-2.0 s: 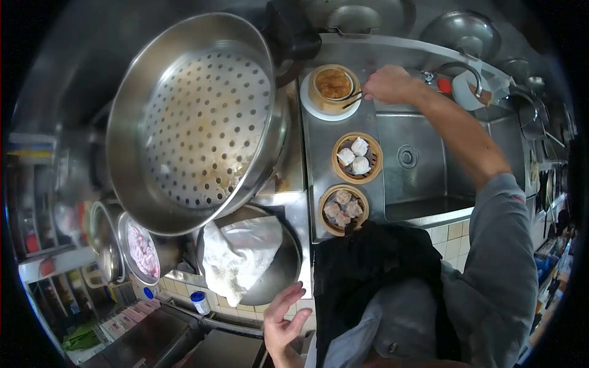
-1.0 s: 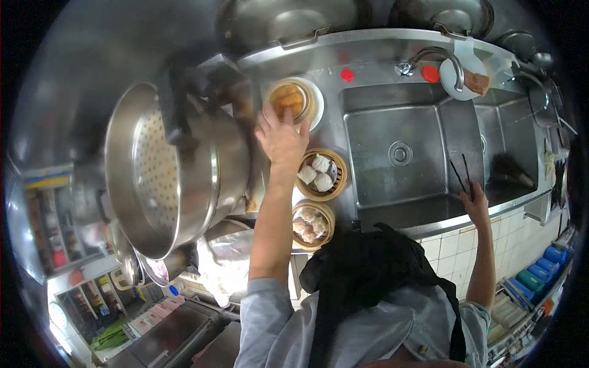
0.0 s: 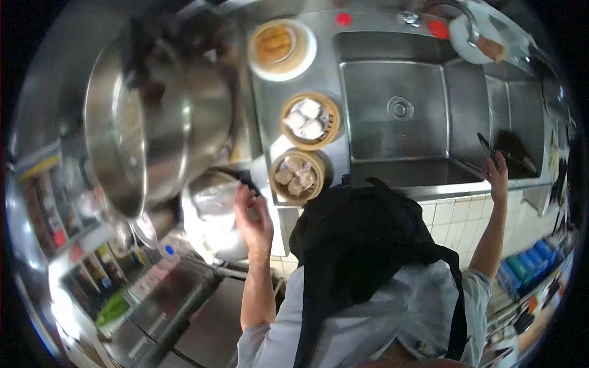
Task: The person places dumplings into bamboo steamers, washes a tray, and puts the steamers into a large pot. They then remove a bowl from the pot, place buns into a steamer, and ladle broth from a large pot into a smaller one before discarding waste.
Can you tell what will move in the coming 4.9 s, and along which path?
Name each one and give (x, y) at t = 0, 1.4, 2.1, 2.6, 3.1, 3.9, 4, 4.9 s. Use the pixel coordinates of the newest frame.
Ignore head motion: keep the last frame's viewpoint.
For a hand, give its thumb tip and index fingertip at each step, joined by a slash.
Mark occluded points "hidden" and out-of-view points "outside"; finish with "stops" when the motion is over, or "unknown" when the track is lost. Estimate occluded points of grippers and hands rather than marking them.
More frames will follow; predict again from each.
bamboo steamer of pink dumplings: (296, 176) (95, 192) (121, 142) stops
bamboo steamer of white dumplings: (309, 121) (334, 122) (80, 111) (121, 106) (124, 93) stops
left hand: (258, 198)/(247, 187) (83, 215)/(91, 212) (74, 173)/(74, 172) (104, 277)/(99, 269) (163, 318)/(160, 297) (284, 74)/(277, 78) (284, 72)/(277, 77) (276, 72)/(272, 63)
right hand: (490, 160)/(495, 150) (364, 111)/(360, 103) (57, 82)/(77, 52) (115, 91)/(122, 85) (40, 155)/(34, 137) (491, 224)/(491, 215) (488, 221)/(487, 213) (452, 193)/(453, 185)

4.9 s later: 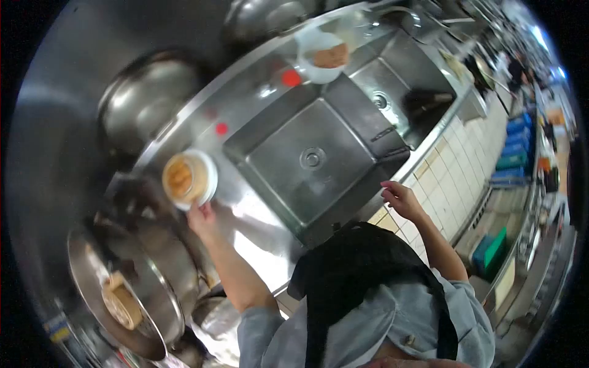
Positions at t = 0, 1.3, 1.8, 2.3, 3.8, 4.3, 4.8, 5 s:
white plate with bamboo steamer of brown rolls: (188, 178) (500, 196) (524, 178) (538, 154) (541, 99) (540, 94) stops
left hand: (200, 201)/(194, 196) (468, 178)/(470, 173) (512, 156)/(511, 162) (530, 139)/(530, 146) (537, 91)/(536, 93) (537, 87)/(536, 89) (541, 85)/(540, 86) (543, 88)/(543, 89)
right hand: (385, 193)/(382, 186) (498, 188)/(490, 181) (517, 179)/(514, 174) (534, 183)/(530, 178) (534, 156)/(533, 155) (543, 131)/(542, 131) stops

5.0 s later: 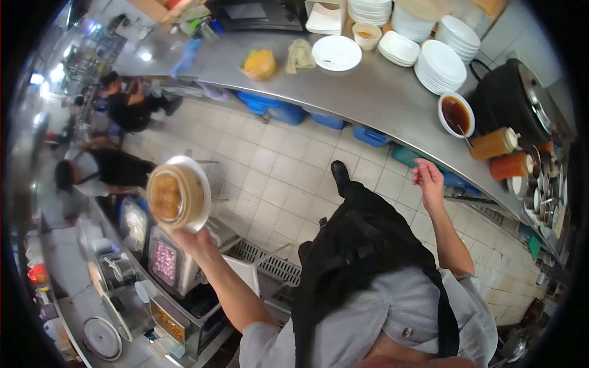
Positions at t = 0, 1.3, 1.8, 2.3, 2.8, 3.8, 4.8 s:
white plate with bamboo steamer of brown rolls: (177, 194) (160, 70) (168, 63) (168, 37) stops
black microwave door: (248, 12) (248, 12) (248, 12) (248, 12) (250, 15) (240, 24) (243, 23)
left hand: (165, 214)/(167, 199) (152, 80)/(155, 79) (160, 70)/(166, 72) (161, 61)/(165, 60) outside (243, 16)/(245, 3) (232, 18)/(233, 6)
right hand: (421, 163)/(416, 161) (296, 42)/(301, 44) (277, 38)/(284, 42) (290, 22)/(290, 31) (296, 21)/(291, 26) (291, 22)/(291, 24) (264, 10)/(268, 10)

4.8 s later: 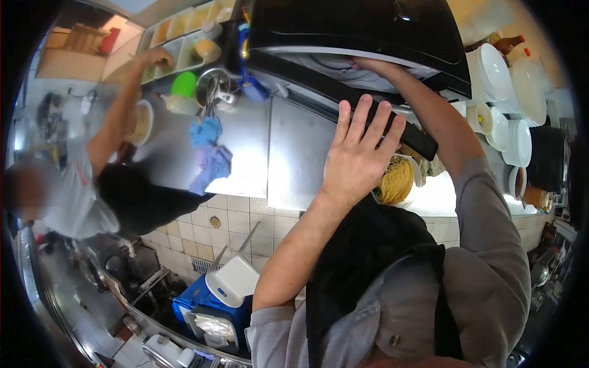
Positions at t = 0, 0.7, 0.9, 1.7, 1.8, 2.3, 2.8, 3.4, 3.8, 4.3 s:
black microwave door: (336, 99) (335, 108) (336, 101) (341, 108) (341, 109) (341, 107) (335, 113) (361, 93) (420, 101) (435, 117)
clear plastic bag: hidden (358, 75) (335, 71) (336, 77) (332, 76) (342, 76) (405, 104) (458, 171) (468, 207) (462, 208)
white steamed bun: hidden hidden hidden hidden hidden (330, 64) (396, 90) (466, 165) (472, 196) (466, 195)
white steamed bun: hidden hidden hidden hidden hidden (353, 86) (415, 120) (459, 195) (464, 221) (459, 222)
left hand: (393, 148)/(400, 121) (390, 150)/(402, 122) (392, 153)/(402, 123) (394, 151)/(404, 122) (394, 151)/(405, 122) (391, 153)/(402, 123) (383, 160)/(398, 133) (400, 119)/(411, 101) (434, 102)/(448, 66) (473, 203)/(469, 192)
right hand: (344, 54)/(343, 50) (367, 96)/(370, 65) (356, 93)/(344, 63) (340, 75)/(323, 61) (335, 77)/(318, 61) (338, 73)/(331, 61) (411, 103)/(388, 87) (477, 173)/(460, 155) (480, 201)/(468, 187) (469, 208)/(461, 189)

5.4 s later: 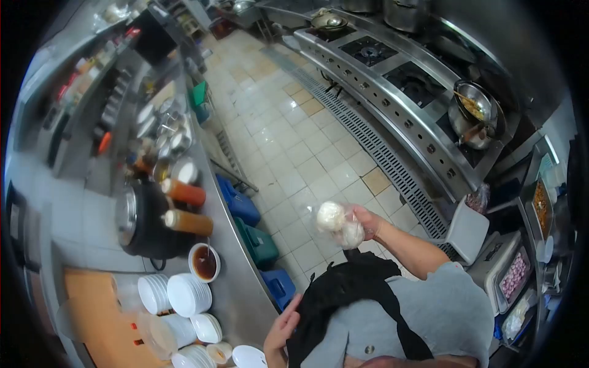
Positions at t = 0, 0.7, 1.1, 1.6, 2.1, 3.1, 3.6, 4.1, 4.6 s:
clear plastic bag: (335, 224) (268, 96) (286, 80) (246, 44) (227, 31) (182, 42) (172, 46) (171, 45) (169, 49)
white steamed bun: (330, 216) (280, 98) (297, 84) (250, 47) (231, 31) (184, 47) (174, 50) stops
white steamed bun: (351, 235) (287, 112) (297, 97) (255, 51) (234, 35) (188, 45) (176, 48) stops
left hand: (297, 314)/(298, 297) (215, 158)/(220, 158) (215, 93)/(218, 95) (216, 97)/(222, 108) (194, 66)/(197, 70) (177, 42)/(179, 45) (167, 48)/(170, 46) (167, 48)/(169, 48) (166, 51)/(168, 53)
right hand: (347, 215)/(322, 212) (275, 86)/(265, 93) (292, 72)/(286, 76) (247, 38)/(247, 42) (229, 25)/(227, 30) (184, 38)/(183, 42) (174, 42)/(172, 40) (172, 41)/(172, 42) (169, 45)/(170, 46)

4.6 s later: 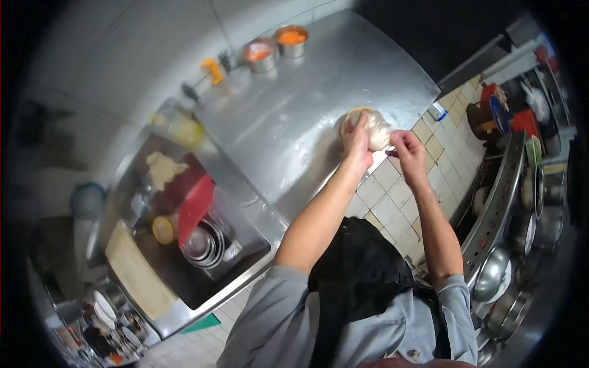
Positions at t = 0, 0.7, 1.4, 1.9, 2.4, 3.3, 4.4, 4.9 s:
clear plastic bag: (373, 132) (375, 121) (388, 117) (422, 135) (409, 167) hidden hidden hidden
white steamed bun: (377, 137) (374, 124) (368, 130) (366, 132) (366, 132) (366, 132) (377, 132) (378, 132)
left hand: (361, 117)/(359, 116) (371, 128)/(363, 119) (382, 141)/(359, 117) (417, 147)/(401, 121) (409, 183)/(407, 178) (366, 189)/(355, 180) (388, 137)/(370, 128) (375, 113)/(359, 108)
right hand: (393, 137)/(389, 136) (391, 115)/(387, 120) (409, 104)/(402, 108) (431, 126)/(425, 124) (415, 175)/(408, 172) (370, 160)/(368, 155) (420, 168)/(417, 160) (427, 176)/(424, 168)

